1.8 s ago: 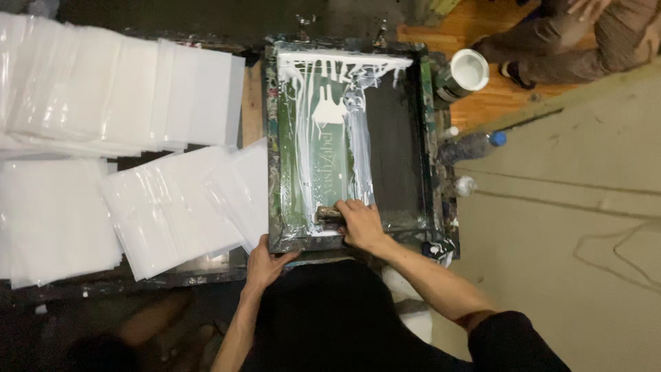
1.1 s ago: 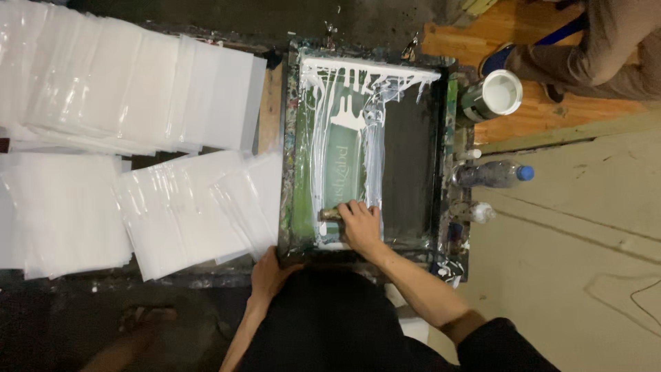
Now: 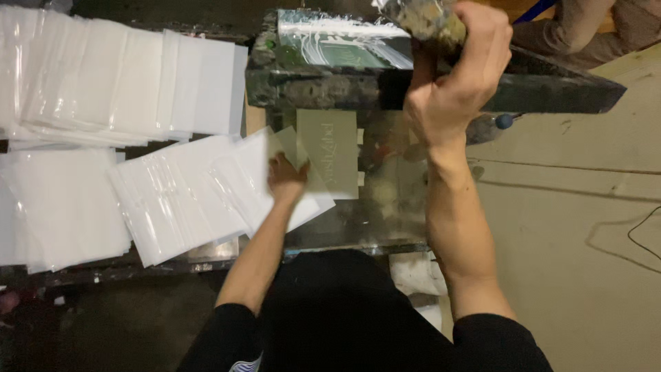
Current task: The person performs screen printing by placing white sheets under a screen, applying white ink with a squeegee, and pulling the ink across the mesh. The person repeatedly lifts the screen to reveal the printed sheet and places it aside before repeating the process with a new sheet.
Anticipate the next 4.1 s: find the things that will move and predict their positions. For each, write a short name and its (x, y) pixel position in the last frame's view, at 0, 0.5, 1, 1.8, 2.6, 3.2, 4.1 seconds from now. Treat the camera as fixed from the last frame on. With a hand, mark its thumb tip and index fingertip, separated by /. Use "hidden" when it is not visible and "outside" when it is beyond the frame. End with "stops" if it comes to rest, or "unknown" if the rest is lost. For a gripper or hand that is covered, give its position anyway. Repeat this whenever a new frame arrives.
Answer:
ink-stained screen printing frame: (398, 67) (426, 10) outside outside (354, 130) (354, 129) (383, 102)
small wooden squeegee: (426, 21) hidden hidden hidden (332, 200) (332, 172) (397, 155)
translucent white plastic sheet: (327, 154) (246, 166) (162, 178) stops
translucent white plastic sheet: (281, 181) (281, 181) (301, 175) (326, 153) hidden hidden hidden
left hand: (306, 159)/(284, 154) (221, 186)/(216, 189) (339, 194)/(330, 170) (356, 180)/(352, 160) (302, 239)/(282, 230) (304, 239)/(282, 232) (270, 210)/(279, 189)
right hand: (432, 33)/(454, 15) outside outside outside (343, 214)/(338, 193) (343, 176)/(335, 165) (409, 169)/(412, 140)

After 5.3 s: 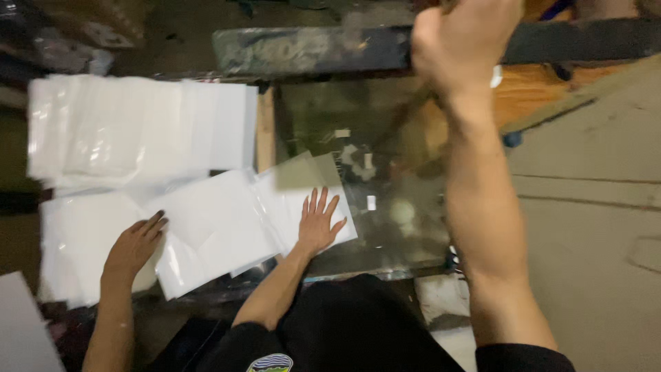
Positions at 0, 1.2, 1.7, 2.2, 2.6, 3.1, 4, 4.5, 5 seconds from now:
ink-stained screen printing frame: (413, 43) (364, 165) (361, 161) (360, 159) (374, 122) (400, 80) (378, 45) (405, 50) (372, 120)
small wooden squeegee: hidden (358, 92) (340, 204) (340, 222) (379, 104) (404, 34) hidden hidden hidden
translucent white plastic sheet: (313, 202) hidden hidden hidden (319, 204) (311, 186) (195, 225) stops
translucent white plastic sheet: hidden hidden hidden hidden hidden hidden (307, 194) (332, 180) (328, 182)
left hand: (343, 218)/(335, 195) (313, 269)/(297, 255) (312, 263)/(288, 247) (312, 260)/(296, 252) (302, 175)/(293, 165) (319, 191)/(310, 190) (315, 206)/(294, 187) (355, 204)/(348, 178) (356, 198)/(347, 173)
right hand: (439, 19)/(464, 13) (359, 113)/(362, 92) (355, 209)/(339, 193) (352, 224)/(343, 208) (393, 113)/(398, 94) (403, 42)/(416, 29) (406, 33)/(409, 8) (431, 23)/(451, 17) unknown

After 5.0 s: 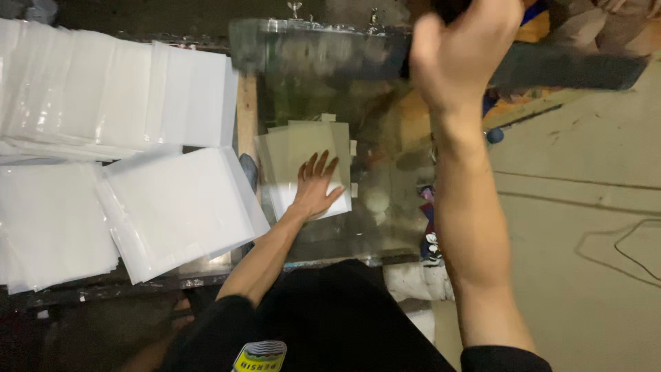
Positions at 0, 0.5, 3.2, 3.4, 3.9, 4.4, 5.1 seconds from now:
ink-stained screen printing frame: (370, 108) (346, 140) (424, 51) (404, 78) (366, 132) (347, 151) (349, 148)
small wooden squeegee: hidden (325, 211) hidden hidden (350, 173) (322, 100) (319, 186)
translucent white plastic sheet: (319, 168) hidden (184, 201) (184, 201) hidden hidden hidden
left hand: (343, 186)/(335, 161) (298, 254)/(276, 244) (336, 200)/(331, 163) (337, 198)/(332, 162) (308, 232)/(293, 217) (302, 255)/(276, 241) (299, 254)/(270, 240)

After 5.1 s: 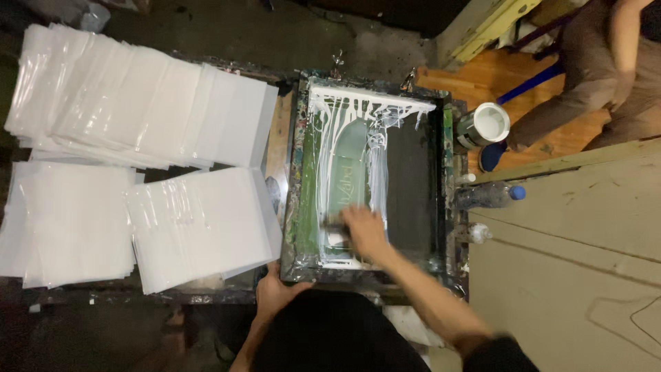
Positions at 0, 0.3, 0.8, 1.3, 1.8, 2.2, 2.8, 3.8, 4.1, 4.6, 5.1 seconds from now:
ink-stained screen printing frame: (372, 186) (398, 162) (452, 136) (466, 126) (464, 129) (462, 126) (460, 125) (463, 122) (464, 126) (463, 134) (406, 173)
small wooden squeegee: (339, 219) (416, 213) (469, 88) (476, 82) (484, 76) (486, 72) (486, 70) (484, 67) (480, 70) (473, 74) (388, 219)
translucent white plastic sheet: hidden hidden (324, 191) (321, 201) (333, 194) (338, 194) (333, 200) (336, 197) (335, 195) (335, 197) hidden
left hand: (310, 284)/(282, 265) (321, 243)/(295, 210) (297, 200)/(291, 204) (319, 219)/(301, 190) (355, 227)/(351, 188) (344, 202)/(324, 178) (325, 195)/(313, 175) (340, 209)/(327, 183) (339, 210)/(328, 183) (339, 210)/(328, 183) (322, 257)/(299, 238)
right hand: (359, 227)/(344, 216) (415, 236)/(431, 206) (480, 125)/(514, 68) (492, 102)/(507, 89) (477, 88)/(502, 75) (472, 85)/(506, 62) (479, 84)/(505, 65) (475, 84)/(503, 74) (475, 87)/(501, 69) (474, 95)/(503, 60) (401, 238)/(399, 216)

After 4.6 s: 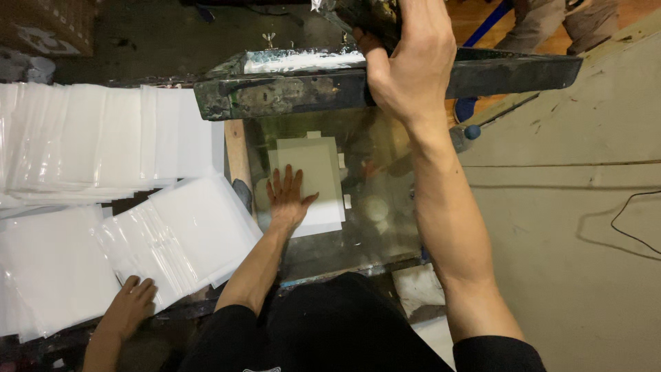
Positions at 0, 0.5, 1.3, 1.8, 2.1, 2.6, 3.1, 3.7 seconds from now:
ink-stained screen printing frame: (377, 80) (347, 136) (339, 167) (338, 158) (339, 163) (336, 164) (337, 160) (346, 122)
small wooden squeegee: (367, 17) (341, 184) (292, 114) (328, 232) (310, 153) (322, 219) (307, 131) (385, 139)
translucent white plastic sheet: (310, 183) hidden hidden hidden hidden hidden hidden (151, 137)
left hand: (317, 195)/(300, 171) (303, 241)/(280, 229) (303, 279)/(283, 256) (304, 271)/(283, 252) (305, 270)/(285, 252) (303, 270)/(278, 254) (300, 271)/(272, 260) (290, 202)/(270, 215)
right hand: (376, 38)/outside (360, 200)/(350, 178) (305, 120)/(288, 110) (347, 244)/(328, 223) (322, 157)/(310, 146) (338, 230)/(322, 210) (320, 142)/(309, 126) (391, 153)/(398, 134)

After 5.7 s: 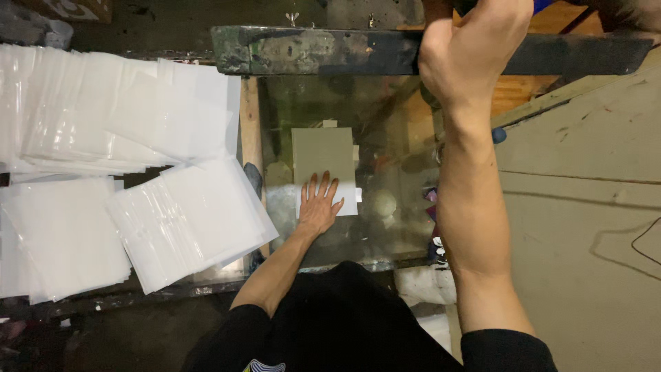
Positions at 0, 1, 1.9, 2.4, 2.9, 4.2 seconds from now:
ink-stained screen printing frame: (413, 50) (352, 147) (351, 151) (387, 97) (374, 36) (418, 36)
small wooden squeegee: hidden (324, 106) (332, 198) (425, 58) outside outside
translucent white plastic sheet: (324, 172) hidden hidden (326, 174) (220, 193) (65, 228)
left hand: (342, 201)/(336, 180) (312, 256)/(287, 254) (308, 258)/(282, 252) (296, 167)/(272, 164) (200, 218)/(198, 212) (357, 197)/(346, 170)
right hand: (461, 22)/(486, 20) (337, 127)/(330, 103) (341, 202)/(338, 189) (421, 73)/(440, 58) outside outside

